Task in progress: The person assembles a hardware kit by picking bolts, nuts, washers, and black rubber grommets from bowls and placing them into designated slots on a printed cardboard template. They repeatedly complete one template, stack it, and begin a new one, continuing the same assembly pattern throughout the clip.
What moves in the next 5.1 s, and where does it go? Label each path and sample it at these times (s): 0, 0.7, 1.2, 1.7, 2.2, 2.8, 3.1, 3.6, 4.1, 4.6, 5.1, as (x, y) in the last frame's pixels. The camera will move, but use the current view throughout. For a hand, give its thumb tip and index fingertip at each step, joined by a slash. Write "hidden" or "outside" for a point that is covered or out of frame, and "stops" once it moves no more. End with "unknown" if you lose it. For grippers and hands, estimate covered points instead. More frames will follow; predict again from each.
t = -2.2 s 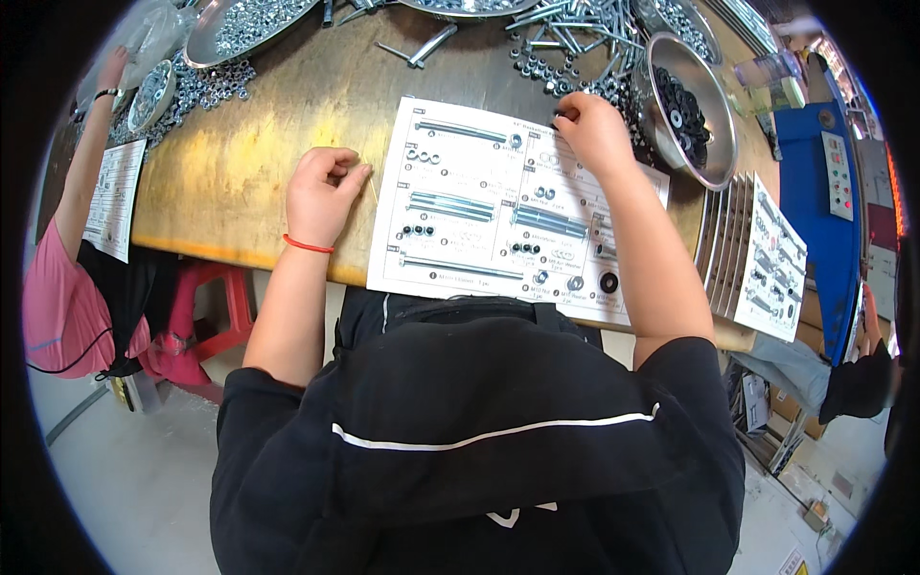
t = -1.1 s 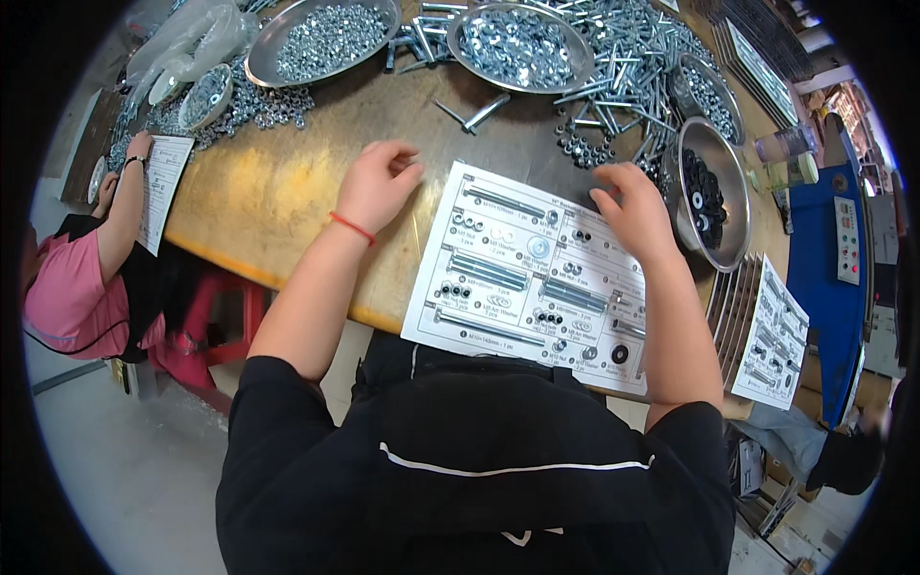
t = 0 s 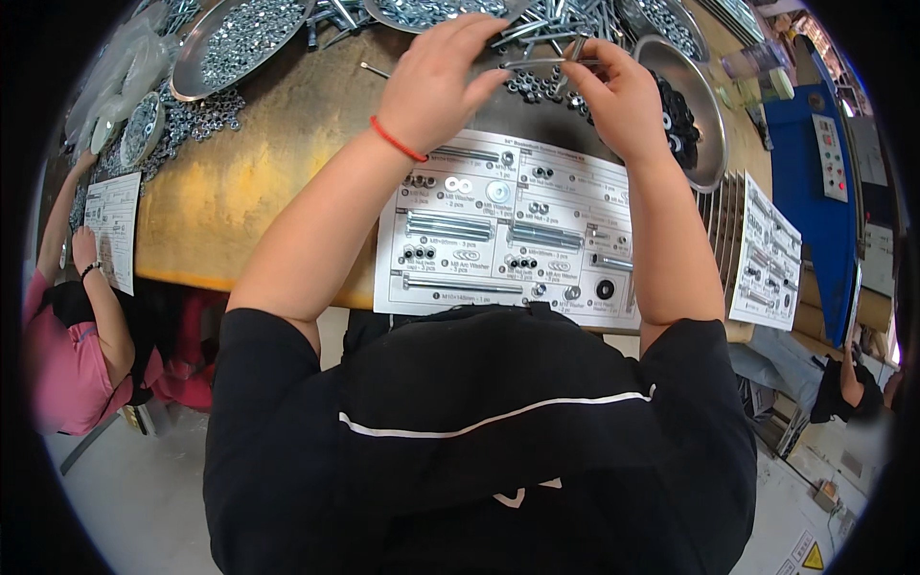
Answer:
long silver bolt: (529, 63) (567, 162) stops
long silver bolt: (569, 66) (622, 185) (602, 179) (599, 178) (610, 187) (628, 189) stops
long silver bolt: hidden hidden hidden hidden hidden (621, 98) (639, 160) (553, 200) stops
long silver bolt: hidden hidden hidden hidden hidden (619, 126) (640, 175) (613, 211) (608, 212) (619, 216) (619, 216)
left hand: (503, 62)/(501, 45) (542, 153)/(535, 151) (533, 156)/(530, 154) (533, 158)/(530, 157) (521, 50)/(509, 40) (623, 104)/(625, 116) (616, 180)/(600, 175) (524, 189)/(517, 186) (522, 189)/(515, 189) (442, 32)/(438, 27) (432, 45)/(423, 33)
right hand: (567, 66)/(567, 58) (627, 193)/(628, 183) (624, 186)/(623, 179) (622, 187)/(622, 181) (639, 185)/(640, 178) (639, 183)/(628, 171) (634, 204)/(626, 200) (633, 224)/(634, 216) (630, 224)/(631, 217) (660, 229)/(658, 229) (654, 221)/(652, 223)

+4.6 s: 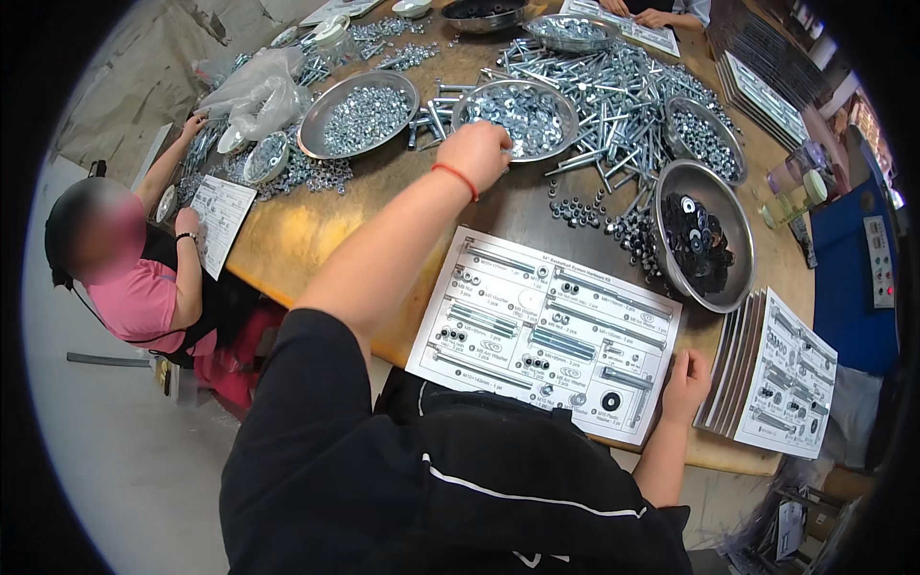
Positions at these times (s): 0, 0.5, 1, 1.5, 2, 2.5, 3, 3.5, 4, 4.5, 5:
handful of silver washers: hidden hidden hidden (517, 162) (509, 215) stops
small stack of curved washers: hidden hidden hidden hidden hidden hidden (546, 224) (549, 225) (502, 342) (493, 344) (493, 344)
left hand: (504, 156)/(503, 151) (505, 165)/(500, 153) (514, 159)/(513, 147) (532, 163)/(527, 162) (498, 221)/(494, 203) (448, 217)/(449, 215) stops
right hand: (683, 353)/(682, 353) (682, 347)/(681, 349) (685, 341)/(683, 346) (684, 346)/(682, 348) (696, 348)/(693, 349) (546, 228)/(546, 212) (554, 233)/(552, 217) (552, 236)/(554, 221) (507, 351)/(509, 336) (560, 259)/(562, 242) (551, 229)/(558, 217)

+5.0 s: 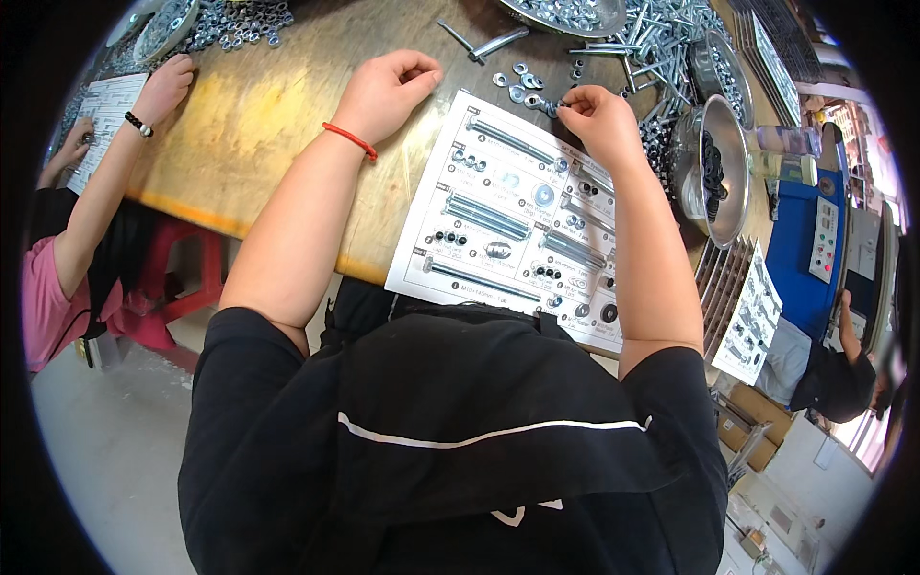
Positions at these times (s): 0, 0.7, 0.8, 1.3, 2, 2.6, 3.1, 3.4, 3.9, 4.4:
small stack of curved washers: (555, 106) (672, 211) (667, 236) hidden hidden hidden hidden hidden (651, 229) (651, 229)
small stack of curved washers: hidden hidden hidden hidden (567, 123) (549, 102) (560, 109) (539, 101) (601, 257) (572, 275)
left hand: (436, 76)/(433, 74) (429, 72)/(427, 69) (429, 73)/(426, 69) (434, 77)/(429, 71) (436, 78)/(435, 77) (437, 78)/(436, 75) (435, 76)/(434, 71) (441, 64)/(437, 64) (424, 173)/(431, 161) (522, 270)/(528, 256)
right hand: (560, 112)/(568, 101) (663, 219)/(673, 204) (658, 242)/(667, 227) (622, 183)/(627, 168) (570, 131)/(578, 118) (550, 111)/(555, 96) (552, 119)/(561, 104) (537, 111)/(545, 100) (596, 267)/(603, 253) (568, 284)/(573, 273)

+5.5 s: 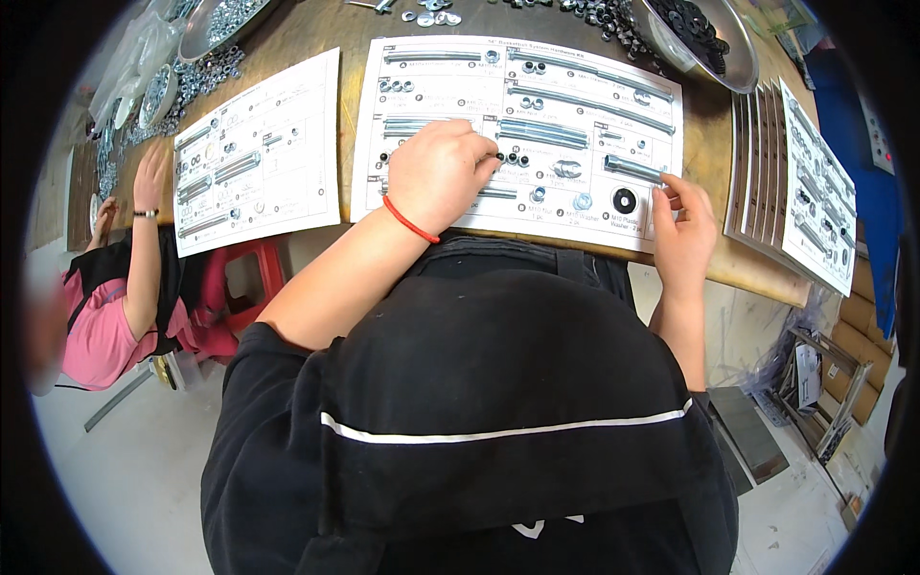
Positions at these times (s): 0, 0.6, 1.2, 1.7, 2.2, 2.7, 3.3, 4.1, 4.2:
printed cardboard hardware template: (513, 138) (513, 137) (512, 136) (511, 120) (718, 191) (763, 259) (762, 304) (725, 128) (724, 126)
left hand: (491, 161)/(488, 153) (364, 133)/(352, 116) (353, 128)/(359, 105) (257, 129)/(283, 87) (570, 47)/(584, 19) (700, 174)/(709, 156) (697, 237)/(707, 220) (643, 74)/(647, 57) (642, 74)/(646, 58)
right hand: (660, 194)/(664, 179) (672, 199)/(687, 178) (693, 198)/(694, 181) (749, 225)/(748, 195) (828, 326)/(831, 311) (821, 370)/(821, 369) (804, 407)/(802, 404) (831, 210)/(829, 209) (831, 209)/(829, 208)

